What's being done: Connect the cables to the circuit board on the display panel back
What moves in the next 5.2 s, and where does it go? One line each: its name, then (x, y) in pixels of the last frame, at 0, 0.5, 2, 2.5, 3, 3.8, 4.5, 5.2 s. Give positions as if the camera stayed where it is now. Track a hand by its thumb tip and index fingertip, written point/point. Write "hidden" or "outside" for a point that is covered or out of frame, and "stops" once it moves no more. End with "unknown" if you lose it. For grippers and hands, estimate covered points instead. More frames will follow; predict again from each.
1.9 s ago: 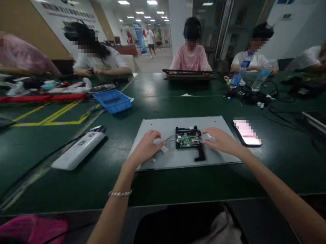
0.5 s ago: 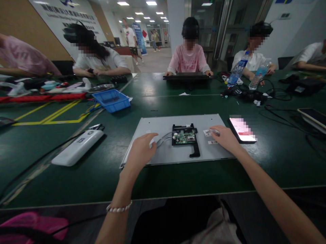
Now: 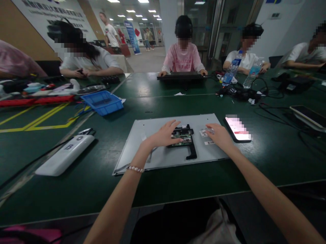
small white tape piece: (184, 126) (184, 126) (184, 126) (200, 126) (202, 122) (190, 124) (180, 126) (180, 126)
left hand: (181, 140)/(180, 122) (177, 148)/(176, 124) (178, 147)/(175, 124) (177, 148)/(175, 124) (174, 149)/(171, 121) (173, 149)/(171, 123) (175, 150)/(173, 121) (183, 149)/(188, 135)
right hand: (208, 131)/(205, 126) (192, 131)/(188, 125) (208, 132)/(205, 128) (203, 130)/(199, 125) (201, 122)/(198, 122) (183, 127)/(181, 129) (204, 130)/(199, 126) (209, 129)/(207, 130)

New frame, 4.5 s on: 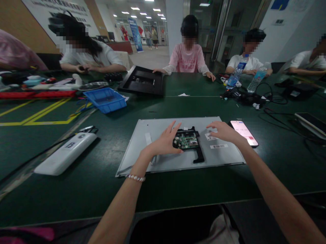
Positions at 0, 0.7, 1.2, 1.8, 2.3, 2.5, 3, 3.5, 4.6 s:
long white tape strip: (148, 139) (148, 139) (148, 139) (148, 139) (148, 139) (148, 139) (148, 139) (148, 139) (161, 148)
small white tape piece: (214, 129) (215, 131) (204, 138) (201, 140) stops
left hand: (182, 152)/(181, 123) (190, 152)/(195, 137) (191, 150)/(196, 138) (195, 152)/(201, 139) (195, 150)/(201, 143) (194, 150)/(200, 143) (194, 148)/(200, 135) (154, 134)/(153, 126) (158, 139)/(156, 137)
right hand: (211, 133)/(206, 128) (216, 132)/(214, 133) (207, 138)/(205, 137) (203, 140)/(202, 139) (202, 141)/(200, 141) (202, 142)/(200, 141) (207, 136)/(204, 136) (206, 136)/(202, 137) (205, 138)/(199, 138)

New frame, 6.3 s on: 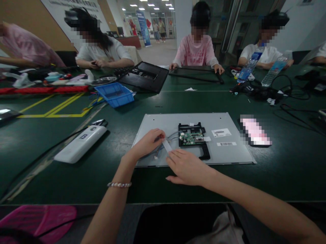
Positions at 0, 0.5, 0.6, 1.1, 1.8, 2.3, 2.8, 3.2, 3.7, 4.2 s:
long white tape strip: (167, 146) (167, 146) (167, 146) (166, 144) (166, 143) (165, 141) (165, 142) (154, 137) (152, 137) (149, 136)
small white tape piece: (192, 124) (192, 124) (192, 124) (192, 124) (192, 124) (192, 124) (192, 124) (192, 124) (193, 124) (208, 123)
small white tape piece: (207, 138) (207, 138) (207, 138) (207, 138) (207, 138) (219, 130) (227, 129) stops
left hand: (163, 140)/(166, 140) (163, 139)/(165, 140) (162, 138)/(165, 139) (161, 133)/(164, 132) (161, 134)/(165, 134) (162, 136)/(164, 133) (162, 135)/(164, 136) (151, 131)/(154, 131) (151, 131)/(154, 127) (150, 129)/(152, 124)
right hand: (165, 180)/(169, 162) (168, 174)/(169, 163) (168, 173)/(169, 164) (201, 130)/(195, 127) (211, 137)/(207, 134) (222, 131)/(218, 127) (227, 129)/(225, 126) (218, 127)/(215, 122) (193, 125)/(191, 126) (217, 125)/(211, 123)

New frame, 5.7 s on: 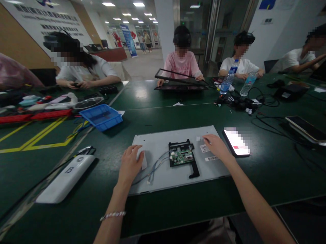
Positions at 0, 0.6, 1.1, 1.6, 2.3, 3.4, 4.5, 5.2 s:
small white tape piece: (198, 138) (198, 138) (197, 138) (192, 138) (176, 142) stops
small white tape piece: (214, 148) (214, 148) (214, 148) (214, 148) (214, 148) (214, 148) (202, 153) (196, 156)
left hand: (143, 152)/(144, 146) (165, 148)/(165, 138) (177, 167)/(174, 142) (177, 169)/(174, 141) (177, 171)/(175, 143) (178, 170)/(176, 143) (189, 167)/(193, 151) (194, 167)/(197, 160)
right hand: (206, 140)/(202, 137) (203, 143)/(200, 139) (200, 142)/(196, 140) (190, 140)/(188, 139) (178, 146)/(176, 146) (179, 145)/(177, 144) (206, 152)/(204, 152) (198, 158)/(196, 156)

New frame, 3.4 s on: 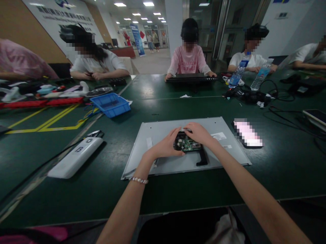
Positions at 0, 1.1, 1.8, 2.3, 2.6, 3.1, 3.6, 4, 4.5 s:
long white tape strip: (150, 144) (150, 144) (150, 144) (150, 144) (150, 144) (154, 147) (166, 152) (169, 154) (168, 155)
small white tape piece: (222, 135) (210, 139) (203, 142) (204, 145) stops
left hand: (183, 155)/(182, 127) (196, 151)/(200, 135) (201, 152)/(204, 146) (191, 139)/(193, 130) (157, 134)/(159, 128) (150, 140)/(152, 139) (160, 145)/(163, 143) (167, 152)/(167, 152) (167, 153)/(165, 150)
right hand: (185, 131)/(183, 130) (214, 139)/(211, 139) (205, 144)/(203, 142) (210, 134)/(207, 134) (209, 134)/(207, 134) (209, 137)/(204, 135) (207, 139)/(201, 135) (188, 158)/(179, 149) (173, 191)/(169, 167)

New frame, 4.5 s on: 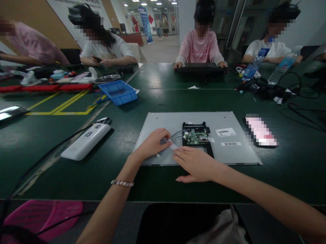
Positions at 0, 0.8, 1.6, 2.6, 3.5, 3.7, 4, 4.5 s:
long white tape strip: (173, 146) (173, 146) (172, 143) (175, 146) (158, 140) (157, 140) (152, 137) (152, 137)
small white tape piece: (191, 123) (191, 123) (191, 123) (191, 123) (192, 122) (192, 121) (212, 116) (213, 120)
small white tape piece: (211, 140) (211, 140) (210, 138) (232, 127) (231, 131) (231, 131) hidden hidden
left hand: (172, 143)/(170, 141) (169, 139)/(170, 140) (168, 136)/(170, 128) (171, 147)/(176, 146) (157, 136)/(161, 139) (157, 136)/(163, 136) (158, 135)/(165, 132) (159, 131)/(163, 123)
right hand: (177, 182)/(174, 158) (179, 189)/(175, 164) (212, 141)/(203, 135) (231, 128)/(229, 127) (192, 124)/(190, 123) (192, 122)/(190, 123) (212, 118)/(208, 118) (225, 122)/(220, 118)

